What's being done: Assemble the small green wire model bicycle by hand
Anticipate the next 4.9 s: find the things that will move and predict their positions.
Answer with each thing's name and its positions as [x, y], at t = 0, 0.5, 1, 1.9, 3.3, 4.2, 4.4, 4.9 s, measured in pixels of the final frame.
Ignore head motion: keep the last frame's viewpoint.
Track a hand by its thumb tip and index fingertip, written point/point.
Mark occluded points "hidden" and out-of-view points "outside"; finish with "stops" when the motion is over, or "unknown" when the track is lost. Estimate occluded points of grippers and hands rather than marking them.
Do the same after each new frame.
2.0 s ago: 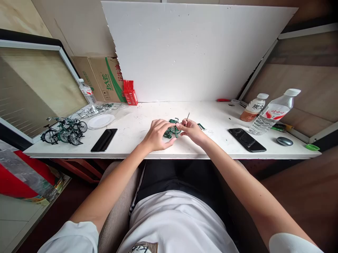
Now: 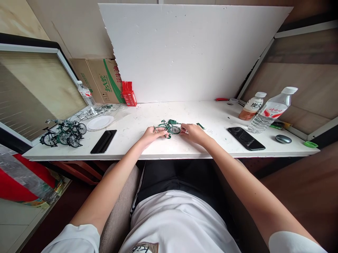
small screwdriver: [184, 130] [185, 130] [180, 125] [182, 125] [180, 126] [182, 126] [184, 123] [189, 120]
left hand: [170, 132]/[166, 133] [168, 130]/[165, 131] [166, 128]/[164, 130] [168, 130]/[165, 131] [169, 130]/[166, 133] [169, 130]/[165, 131] [168, 129]/[165, 130] [165, 126]/[163, 127]
right hand: [183, 133]/[184, 133] [181, 137]/[186, 133] [174, 132]/[179, 130] [181, 129]/[184, 128] [173, 134]/[178, 130] [174, 133]/[182, 128] [176, 131]/[185, 127] [177, 126]/[187, 124]

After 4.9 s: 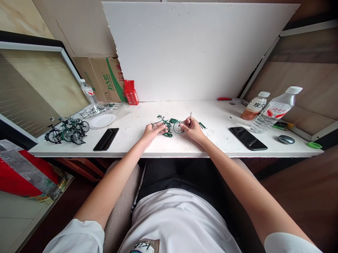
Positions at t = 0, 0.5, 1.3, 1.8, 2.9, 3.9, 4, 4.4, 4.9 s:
small screwdriver: [190, 119] [186, 123] [184, 124] [183, 125] stops
small spoked model wheel: [179, 128] [175, 133] [174, 134] stops
left hand: [167, 125]/[164, 126] [171, 133]/[167, 128] stops
right hand: [179, 125]/[188, 124] [175, 129]/[187, 128] [174, 131]/[187, 129] stops

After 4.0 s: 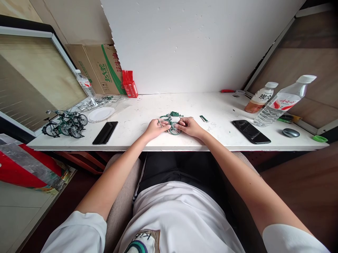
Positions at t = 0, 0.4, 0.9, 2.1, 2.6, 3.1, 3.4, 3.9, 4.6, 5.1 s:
small screwdriver: [183, 122] [183, 121] [185, 121] [186, 120] [189, 119] [189, 119] [190, 119] [188, 124] [187, 119] [187, 119]
small spoked model wheel: [174, 129] [175, 129] [175, 129] [176, 125] [176, 124] [175, 125] [174, 123] [171, 119] [175, 118] [175, 119]
left hand: [172, 126]/[168, 123] [172, 127]/[168, 124] [172, 126]/[168, 123] [173, 126]/[168, 120] [174, 125]/[170, 123] [174, 125]/[170, 125] [172, 122]/[168, 123] [169, 119]/[165, 121] [173, 119]/[169, 121] [173, 120]/[169, 122]
right hand: [174, 125]/[186, 125] [174, 125]/[186, 126] [175, 125]/[187, 124] [178, 122]/[187, 124] [177, 122]/[189, 123] [176, 123]/[189, 123] [179, 123]/[190, 122] [187, 130]/[193, 127] [174, 128]/[187, 124] [174, 128]/[186, 124]

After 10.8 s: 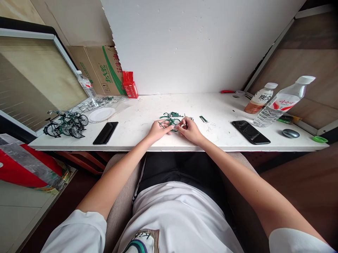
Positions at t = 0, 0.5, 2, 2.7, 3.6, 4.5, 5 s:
small screwdriver: [186, 121] [185, 123] [184, 123] [183, 124] [183, 125] [181, 126] [181, 127]
right hand: [174, 126]/[185, 125] [175, 126]/[184, 125] [175, 126]/[182, 126] [174, 127]/[181, 127] [174, 128]/[180, 129] stops

